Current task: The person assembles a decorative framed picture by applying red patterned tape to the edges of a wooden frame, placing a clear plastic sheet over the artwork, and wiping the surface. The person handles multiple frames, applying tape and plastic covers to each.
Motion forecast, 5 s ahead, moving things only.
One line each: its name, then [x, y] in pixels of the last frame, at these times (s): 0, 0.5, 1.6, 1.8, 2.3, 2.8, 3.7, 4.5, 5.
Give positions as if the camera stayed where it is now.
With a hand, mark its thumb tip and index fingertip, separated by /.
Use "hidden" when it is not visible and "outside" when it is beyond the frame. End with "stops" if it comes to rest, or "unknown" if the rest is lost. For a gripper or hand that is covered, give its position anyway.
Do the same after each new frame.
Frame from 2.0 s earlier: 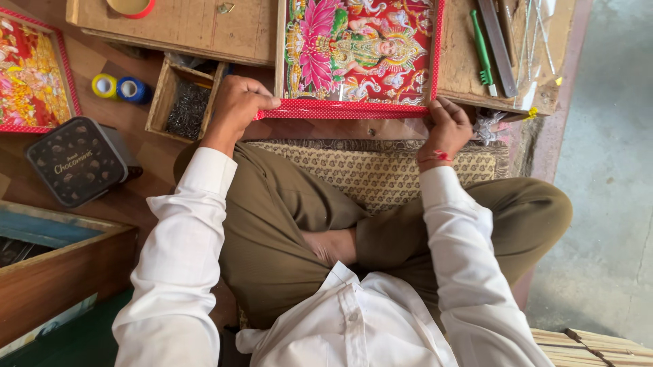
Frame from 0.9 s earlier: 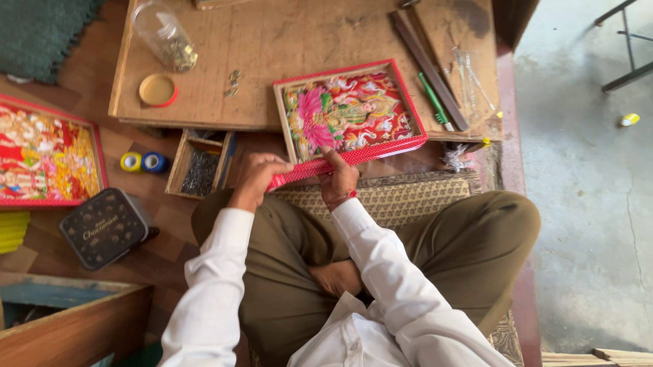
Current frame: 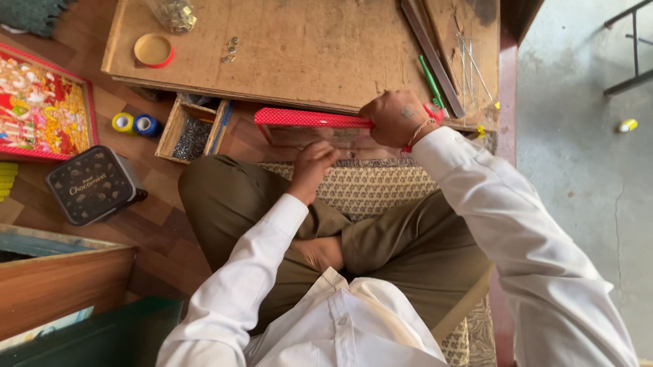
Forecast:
roll of red polka-dot tape: [433, 115] hidden hidden [426, 131] [426, 131] [426, 131] [426, 131] [414, 133] [426, 135]
left hand: [337, 150]/[334, 142] [342, 112]/[345, 118] [361, 117]/[341, 125] [360, 114]/[345, 118] [280, 102]/[274, 114] [285, 110]/[283, 116] [270, 105]/[274, 103] [403, 140]/[404, 122] [404, 133]/[403, 133]
right hand: [372, 127]/[360, 115] [373, 137]/[371, 126] [407, 113]/[411, 114] [367, 148]/[364, 125] [358, 149]/[360, 126] [360, 147]/[363, 125] [306, 136]/[302, 118] [429, 127]/[417, 129] [421, 127]/[426, 122]

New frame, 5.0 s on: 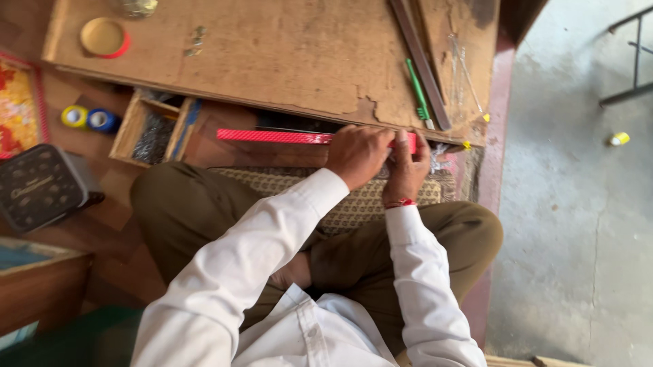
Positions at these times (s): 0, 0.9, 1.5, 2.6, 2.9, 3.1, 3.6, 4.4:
goddess picture frame with red taped edges: [318, 141] [313, 142] [311, 87] [311, 66] [312, 68] [313, 67] [311, 74] [312, 76]
roll of red polka-dot tape: [410, 144] [415, 139] [415, 139] [331, 155] [238, 139] [244, 135] [239, 135] hidden
left hand: [386, 142]/[385, 141] [250, 124]/[235, 110] [263, 126]/[274, 130] [341, 168]/[332, 160] [264, 143]/[245, 142] [265, 136]/[240, 136] [260, 136]/[254, 125] [262, 128]/[256, 124]
right hand: [405, 135]/[412, 128] [351, 136]/[354, 118] [366, 118]/[362, 119] [357, 127]/[351, 126] [358, 127]/[353, 127] [360, 125]/[355, 125] [360, 148]/[365, 135] [364, 141]/[367, 139]

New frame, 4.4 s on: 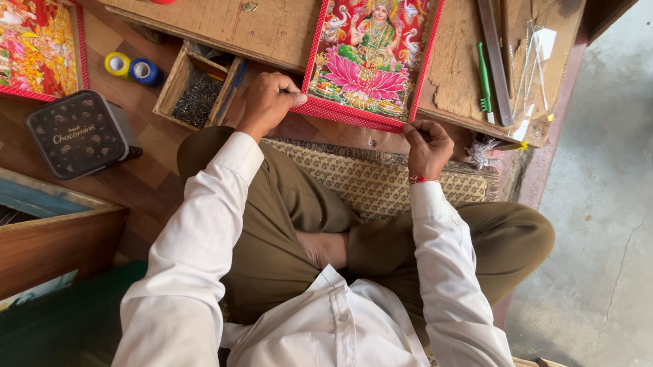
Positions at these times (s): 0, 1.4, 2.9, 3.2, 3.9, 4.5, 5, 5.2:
roll of red polka-dot tape: hidden [304, 124] [297, 132] [298, 133] [313, 130] [316, 129] [276, 47] [277, 39]
thin glass cutting strip: hidden hidden [518, 75] [520, 68] [335, 134] [334, 132] [528, 70] [537, 62]
left hand: [304, 100]/[298, 94] [314, 113]/[314, 117] [307, 117]/[305, 117] [310, 120]/[308, 120] [329, 111]/[331, 116] [334, 110]/[337, 114] [290, 57]/[268, 8] [282, 42]/outside
right hand: [408, 125]/[412, 124] [346, 107]/[382, 115] [500, 88]/[521, 98] [510, 83]/[540, 83] [351, 146]/[363, 101] [344, 140]/[357, 98] [520, 82]/[555, 55] [533, 65]/[567, 47]

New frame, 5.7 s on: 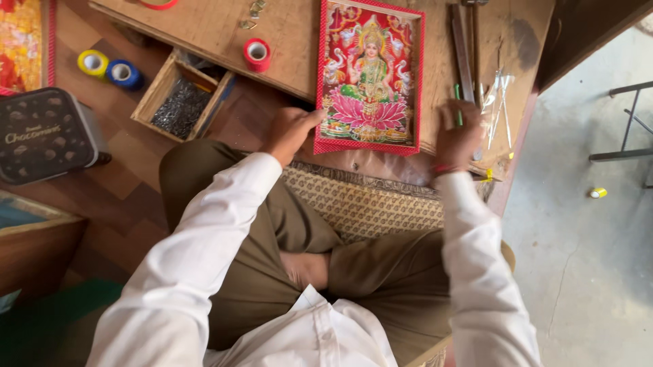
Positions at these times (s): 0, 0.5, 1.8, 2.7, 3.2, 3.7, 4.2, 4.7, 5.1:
goddess picture frame with red taped edges: [369, 76] [369, 76] [370, 147] [368, 153] [367, 150] [376, 146] [376, 147] [362, 145] [367, 141]
left hand: [322, 112]/[314, 128] [326, 110]/[324, 120] [316, 127]/[307, 111] [318, 116]/[316, 116] [304, 114]/[300, 122] [316, 109]/[313, 119] [318, 106]/[313, 118] [318, 109]/[318, 114] [315, 106]/[315, 96]
right hand: [437, 105]/[455, 98] [316, 139]/[332, 117] [416, 141]/[422, 127] [445, 141]/[437, 143] [435, 145]/[429, 149] [439, 144]/[435, 145] [450, 147]/[486, 128] [364, 146]/[372, 132] [363, 146]/[375, 123]

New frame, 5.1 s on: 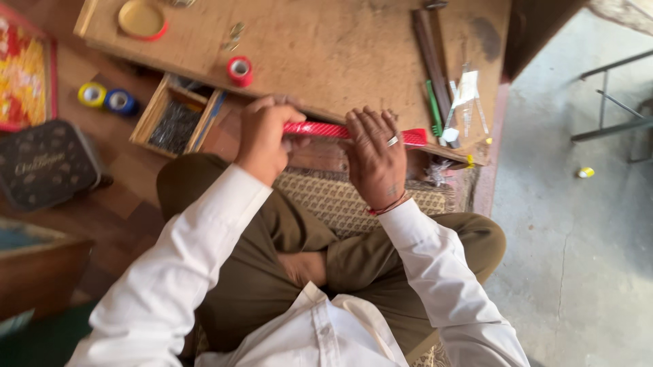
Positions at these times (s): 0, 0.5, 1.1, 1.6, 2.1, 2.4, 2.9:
goddess picture frame with red taped edges: [345, 134] [364, 137] [343, 143] [275, 129] [266, 118] [273, 119] [312, 129]
left hand: [298, 112]/[297, 103] [297, 108]/[288, 99] [385, 147]/[375, 134] [329, 115]/[323, 115] [317, 109]/[333, 95] [327, 109]/[338, 94] [246, 107]/[239, 90]
right hand: [345, 143]/[354, 120] [398, 142]/[406, 120] [377, 148]/[379, 134] [311, 139]/[320, 121] [311, 127]/[319, 112] [331, 108]/[344, 65] [376, 95]/[360, 89]

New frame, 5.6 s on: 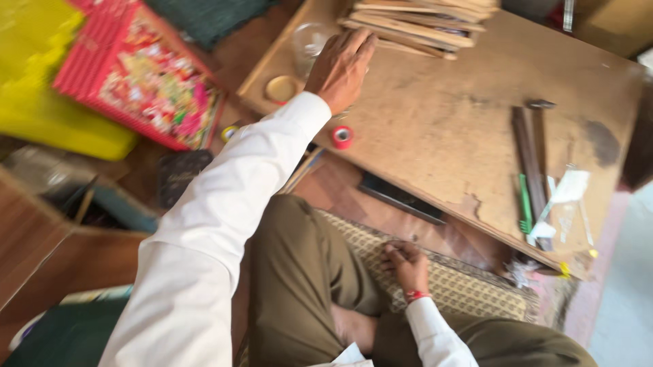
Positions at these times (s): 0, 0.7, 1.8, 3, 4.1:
goddess picture frame with bare wooden edges: hidden outside [393, 154] [393, 154] [431, 162]
clear plastic sheet: hidden hidden hidden [162, 157] [429, 167]
left hand: [358, 63]/[370, 35] [435, 5]/[440, 8] [196, 303]/[180, 270] [31, 91]/[14, 112] [375, 195]/[374, 159]
right hand: [390, 247]/[387, 245] [367, 241]/[365, 245] [386, 228]/[384, 227] [386, 225]/[384, 221] [492, 217]/[491, 206]

